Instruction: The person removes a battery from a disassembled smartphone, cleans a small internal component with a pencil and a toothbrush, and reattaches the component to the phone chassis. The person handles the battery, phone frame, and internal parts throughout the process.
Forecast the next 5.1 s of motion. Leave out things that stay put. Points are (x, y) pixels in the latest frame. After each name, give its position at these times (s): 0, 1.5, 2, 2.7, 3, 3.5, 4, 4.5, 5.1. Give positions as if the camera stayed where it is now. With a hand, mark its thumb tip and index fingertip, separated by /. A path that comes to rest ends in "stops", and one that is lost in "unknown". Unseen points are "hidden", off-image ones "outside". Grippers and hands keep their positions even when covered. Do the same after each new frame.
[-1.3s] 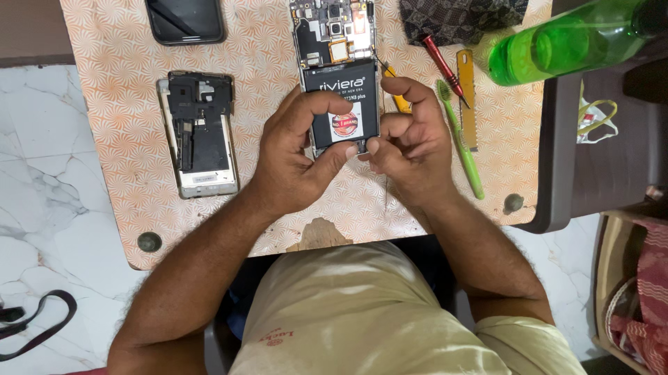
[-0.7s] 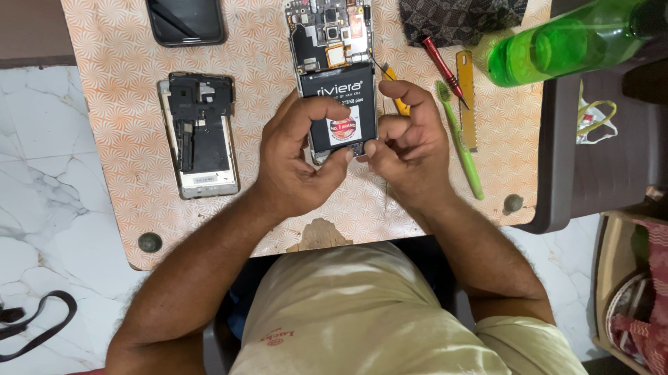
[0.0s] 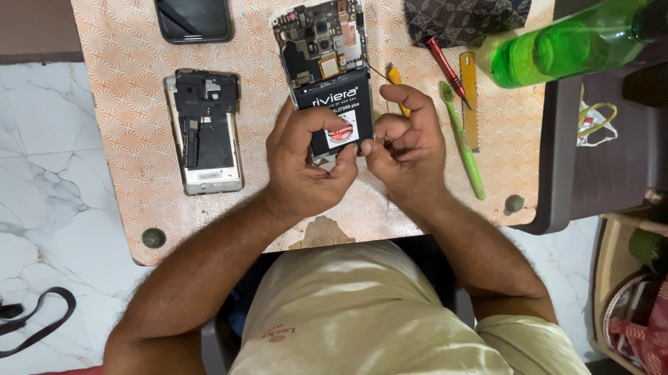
open smartphone chassis with black battery: (327, 83) (327, 82) (329, 81) (329, 68) (360, 105) (371, 186) (365, 158) (360, 152) (368, 154)
left hand: (347, 142)/(335, 119) (346, 144)/(341, 123) (349, 145)/(344, 124) (359, 155)/(348, 111) (356, 165)/(339, 101) (364, 191)/(378, 127) (356, 150)/(359, 117) (350, 115)/(357, 112) (361, 109)/(362, 121)
right hand: (363, 143)/(387, 88) (372, 141)/(371, 128) (371, 142)/(371, 133) (378, 128)/(373, 115) (408, 132)/(406, 118) (415, 175)/(413, 165) (383, 148)/(381, 134) (368, 141)/(370, 133) (375, 139)/(378, 130)

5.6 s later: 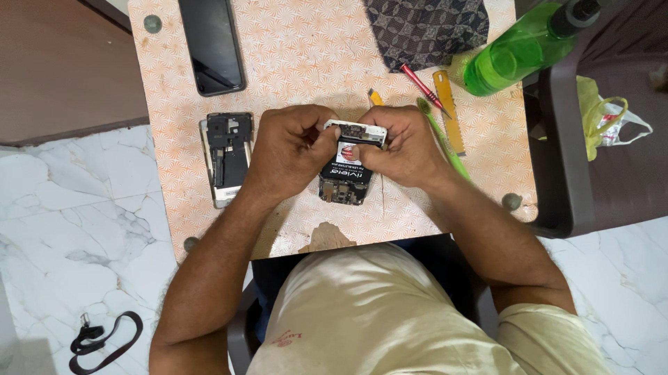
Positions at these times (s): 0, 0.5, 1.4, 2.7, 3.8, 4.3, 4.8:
open smartphone chassis with black battery: (350, 164) (351, 158) (346, 151) (339, 164) (334, 152) (340, 147) (347, 121)
left hand: (335, 131)/(341, 128) (330, 129)/(341, 105) (335, 146)/(329, 119) (336, 157)/(340, 132) (335, 145)/(340, 103) (314, 137)/(324, 127) (297, 128)/(291, 78)
right hand: (356, 154)/(356, 145) (360, 143)/(359, 133) (363, 136)/(362, 127) (366, 144)/(350, 126) (357, 146)/(355, 109) (368, 136)/(374, 98) (389, 113)/(407, 67)

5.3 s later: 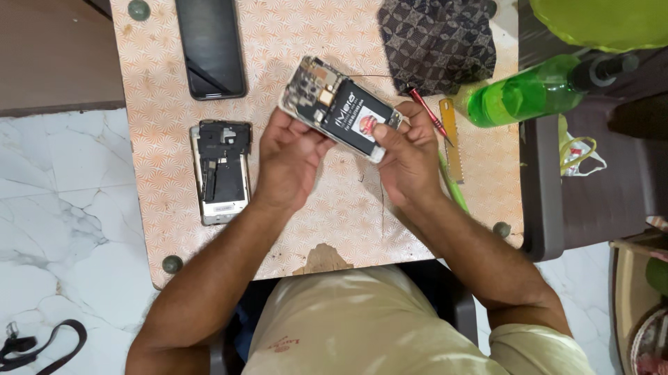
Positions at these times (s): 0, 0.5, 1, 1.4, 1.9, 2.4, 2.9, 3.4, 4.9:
open smartphone chassis with black battery: (341, 109) (309, 112) (311, 112) (312, 109) (316, 112) (318, 111) (325, 103) (316, 107) (323, 110)
left hand: (322, 139)/(312, 105) (317, 127)/(296, 104) (321, 128)/(301, 105) (341, 141)/(308, 100) (343, 146)/(315, 109) (343, 143)/(315, 105) (355, 153)/(343, 116) (345, 151)/(325, 110) (351, 161)/(337, 126)
right hand: (381, 127)/(394, 105) (370, 149)/(363, 121) (360, 154)/(359, 129) (357, 157)/(357, 131) (370, 146)/(362, 135) (370, 144)/(364, 142) (376, 138)/(371, 134) (365, 145)/(361, 140) (375, 146)/(376, 124)

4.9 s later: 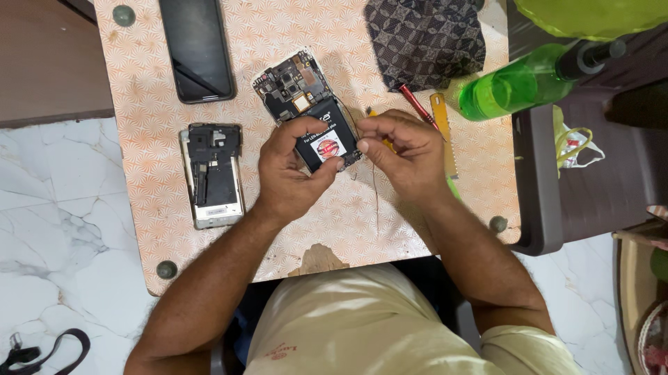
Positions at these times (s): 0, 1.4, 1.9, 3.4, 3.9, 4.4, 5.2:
open smartphone chassis with black battery: (308, 112) (318, 122) (315, 117) (325, 161) (338, 212) (335, 198) (337, 203)
left hand: (340, 161)/(323, 128) (345, 170)/(331, 135) (339, 162)/(326, 132) (303, 124)/(264, 68) (329, 201)/(339, 192) (323, 185)/(333, 180) (351, 176)/(347, 168)
right hand: (362, 146)/(362, 124) (360, 150)/(358, 133) (360, 147)/(359, 128) (368, 162)/(366, 129) (372, 189)/(373, 169) (368, 172)/(359, 157) (362, 169)/(365, 154)

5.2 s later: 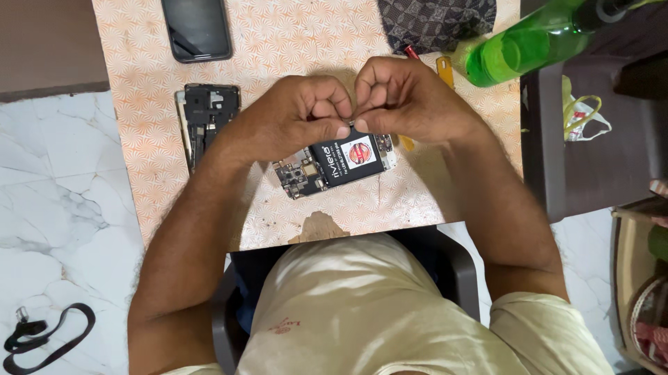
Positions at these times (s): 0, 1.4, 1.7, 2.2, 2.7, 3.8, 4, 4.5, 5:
open smartphone chassis with black battery: (333, 160) (326, 149) (329, 145) stops
left hand: (348, 131)/(343, 124) (336, 126)/(336, 119) stops
right hand: (358, 126)/(362, 109) (376, 117)/(351, 104) (378, 112)/(354, 102) (376, 111)/(356, 105) (377, 111)/(356, 104) (373, 115)/(355, 105) stops

